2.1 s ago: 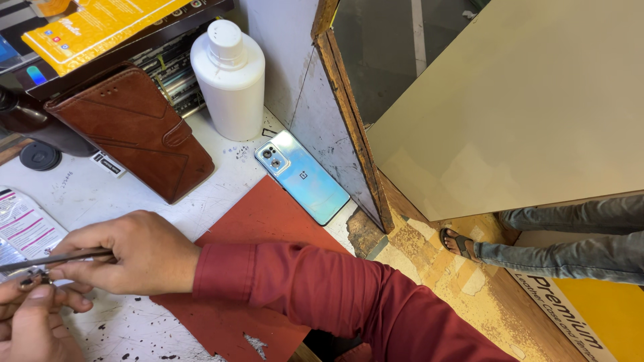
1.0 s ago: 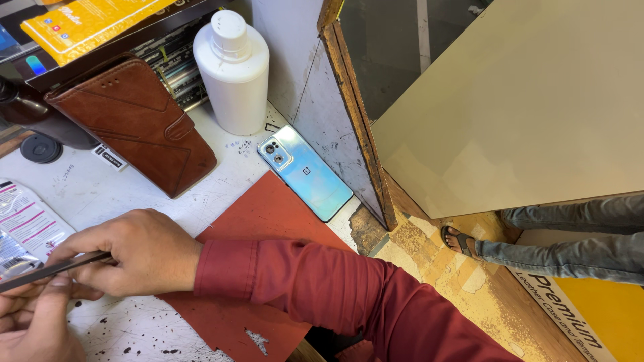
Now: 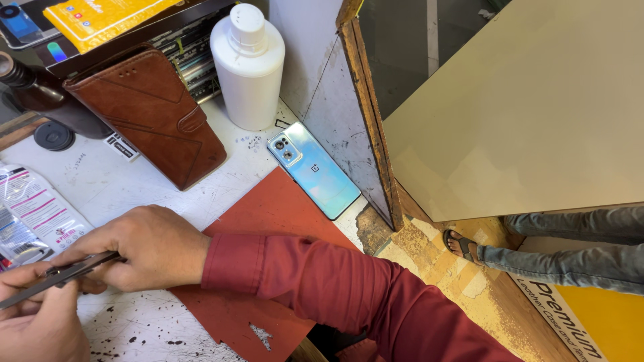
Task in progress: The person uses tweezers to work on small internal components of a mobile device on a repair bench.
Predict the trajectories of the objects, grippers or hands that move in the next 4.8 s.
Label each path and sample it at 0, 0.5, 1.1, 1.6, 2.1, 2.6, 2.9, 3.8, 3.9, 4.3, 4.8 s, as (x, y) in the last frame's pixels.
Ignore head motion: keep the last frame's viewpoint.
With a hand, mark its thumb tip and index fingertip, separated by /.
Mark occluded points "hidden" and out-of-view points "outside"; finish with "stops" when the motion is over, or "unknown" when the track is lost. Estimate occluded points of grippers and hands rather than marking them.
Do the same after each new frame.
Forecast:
metal tweezers: (57, 279) (50, 278) (57, 272) (62, 270) (98, 234) (88, 242) (113, 209) (118, 199) (112, 203) (126, 205) (127, 206)
black charging port flex cable: (58, 271) (57, 274) (60, 276) (82, 269) (71, 251) (50, 269) (75, 231) (58, 277) (61, 276) (61, 273) (60, 269)
left hand: (69, 274)/(60, 281) (63, 271)/(58, 275) (68, 268)/(65, 265) (59, 275)/(57, 265) (74, 260)/(64, 258) (60, 257)/(63, 243) (47, 254)/(52, 235) (29, 300)/(48, 303) (41, 300)/(55, 302) (33, 297)/(55, 295) (42, 293)/(55, 287)
right hand: (94, 275)/(55, 263) (93, 272)/(57, 264) (103, 267)/(55, 261) (98, 268)/(29, 270) (81, 258)/(66, 249) (55, 273)/(42, 261) (87, 241)/(84, 233) (90, 257)/(98, 255) (83, 261)/(94, 260) (86, 262)/(98, 255) (83, 257)/(93, 247)

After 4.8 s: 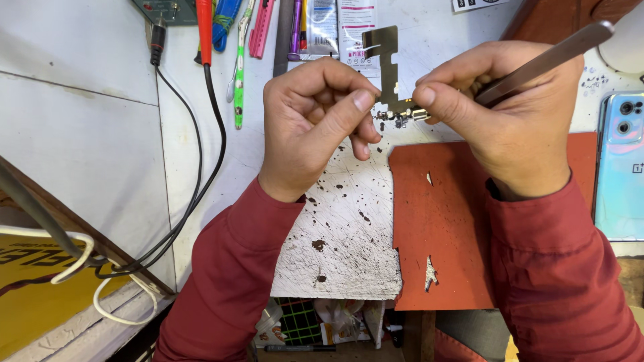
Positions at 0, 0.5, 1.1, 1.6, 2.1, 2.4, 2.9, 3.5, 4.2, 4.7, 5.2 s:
metal tweezers: (538, 65) (511, 58) (491, 71) (466, 84) (478, 64) (481, 72) (496, 57) (507, 55) (501, 57) (495, 55) (489, 68)
black charging port flex cable: (390, 82) (391, 82) (397, 90) (388, 99) (393, 112) (399, 110) (401, 120) (407, 110) (403, 122) (395, 119) (396, 119)
left hand: (361, 95)/(371, 97) (364, 93)/(372, 99) (370, 95)/(377, 99) (358, 79)/(359, 87) (367, 84)/(372, 88) (376, 78)/(381, 82) (389, 86)/(388, 87) (389, 84)/(390, 88) (379, 84)/(385, 92) (378, 84)/(381, 90) (368, 81)/(376, 100)
right hand: (420, 87)/(431, 83) (414, 76)/(426, 78) (402, 85)/(411, 86) (393, 100)/(404, 98) (396, 94)/(397, 86) (408, 95)/(405, 89) (412, 83)/(412, 80) (424, 77)/(421, 78) (411, 87)/(411, 89) (405, 84)/(408, 90) (405, 81)/(411, 94)

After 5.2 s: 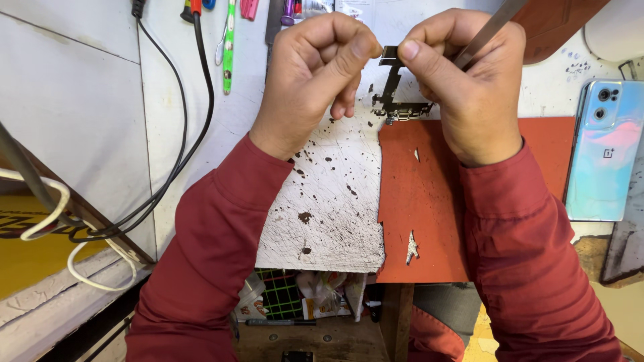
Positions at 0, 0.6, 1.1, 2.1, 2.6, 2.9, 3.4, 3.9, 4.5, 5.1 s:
metal tweezers: (488, 32) (475, 39) (463, 40) (458, 45) (457, 46) (455, 50) hidden hidden (480, 23) (472, 29)
black charging port flex cable: (391, 84) (387, 85) (387, 83) (381, 81) (381, 80) (379, 84) (393, 71) (415, 53) (410, 59) (390, 74)
left hand: (366, 40)/(372, 64) (369, 46)/(373, 56) (373, 43)/(379, 67) (358, 35)/(367, 56) (360, 32)/(366, 63) (361, 40)/(371, 68) (285, 217)/(304, 245) outside (331, 142)/(356, 160) (364, 37)/(371, 26)
right hand: (404, 44)/(408, 59) (397, 47)/(403, 57) (397, 50)/(402, 61) (391, 55)/(396, 63) (393, 54)/(398, 66) (392, 57)/(399, 69) (426, 42)/(443, 76) (445, 30)/(461, 52) (431, 28)/(432, 43) (403, 47)/(404, 56)

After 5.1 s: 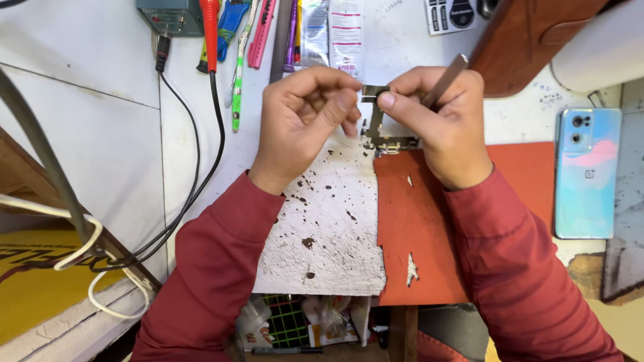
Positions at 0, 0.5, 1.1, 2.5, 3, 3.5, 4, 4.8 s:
metal tweezers: (443, 83) (435, 91) (462, 71) (431, 82) (427, 82) (422, 82) (403, 92) (381, 101)
black charging port flex cable: (376, 121) (372, 134) (386, 129) (380, 147) (391, 149) (352, 150) (344, 155) (332, 162)
left hand: (351, 94)/(357, 84) (362, 112)/(367, 122) (361, 110)/(365, 87) (365, 121)/(381, 117) (366, 109)/(383, 109) (354, 102)/(365, 99) (351, 103)/(359, 101) (349, 105)/(356, 103)
right hand: (385, 99)/(387, 105) (379, 119)/(381, 118) (396, 105)/(402, 118) (379, 126)/(380, 128) (407, 118)/(389, 117) (396, 122)/(375, 128) (382, 128)/(362, 130) (360, 136)/(344, 139)

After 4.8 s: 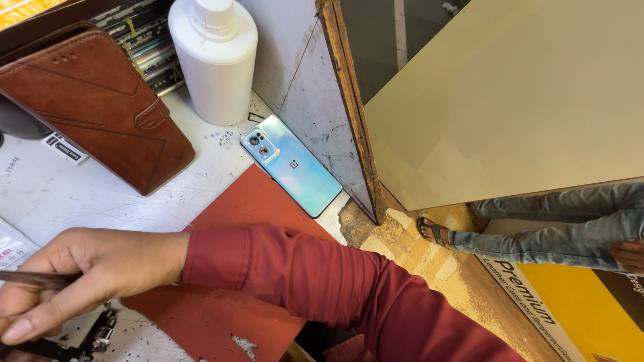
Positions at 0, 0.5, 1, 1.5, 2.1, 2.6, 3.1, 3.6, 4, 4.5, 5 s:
metal tweezers: (35, 279) (37, 282) (37, 287) (34, 295) (39, 283) (48, 261) outside outside outside outside outside
black charging port flex cable: (65, 349) (68, 352) (71, 356) (74, 361) (66, 351) (64, 331) (39, 300) (65, 291) (47, 302) (40, 318) (51, 291)
left hand: (61, 273)/(71, 263) (63, 272)/(72, 264) (64, 272)/(72, 265) (62, 274)/(69, 269) (66, 276)/(72, 274) (72, 279)/(77, 278) outside (6, 317)/(37, 298) outside/(12, 294) outside outside/(7, 287)
right hand: (30, 329)/(27, 339) (29, 333)/(24, 343) (31, 338)/(32, 351) (34, 345)/(31, 357) (37, 334)/(31, 351) (28, 313)/(31, 322) (25, 278)/(31, 277) (64, 261)/(67, 267) (33, 279)/(39, 284) (13, 303)/(24, 306) (35, 271)/(49, 267)

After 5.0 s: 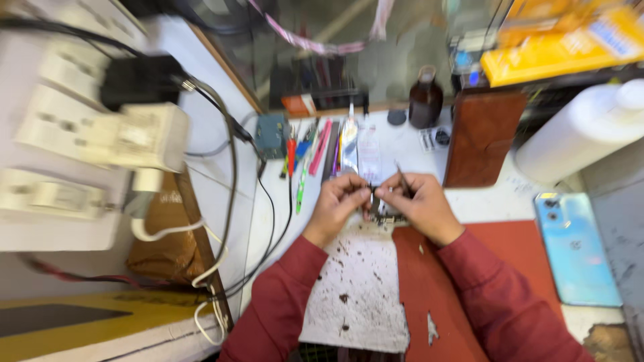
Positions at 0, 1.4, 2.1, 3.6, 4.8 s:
metal tweezers: (404, 181) outside outside outside outside
black charging port flex cable: (378, 206) (370, 182) (372, 185) (358, 176) (360, 178)
left hand: (366, 192)/(369, 192) (364, 164)/(362, 170) (362, 164)/(357, 171) (351, 155)/(351, 161) (353, 157)/(351, 164)
right hand: (382, 193)/(384, 196) (506, 275)/(540, 239) (438, 289)/(486, 240) (485, 274)/(492, 276) (479, 266)/(485, 274)

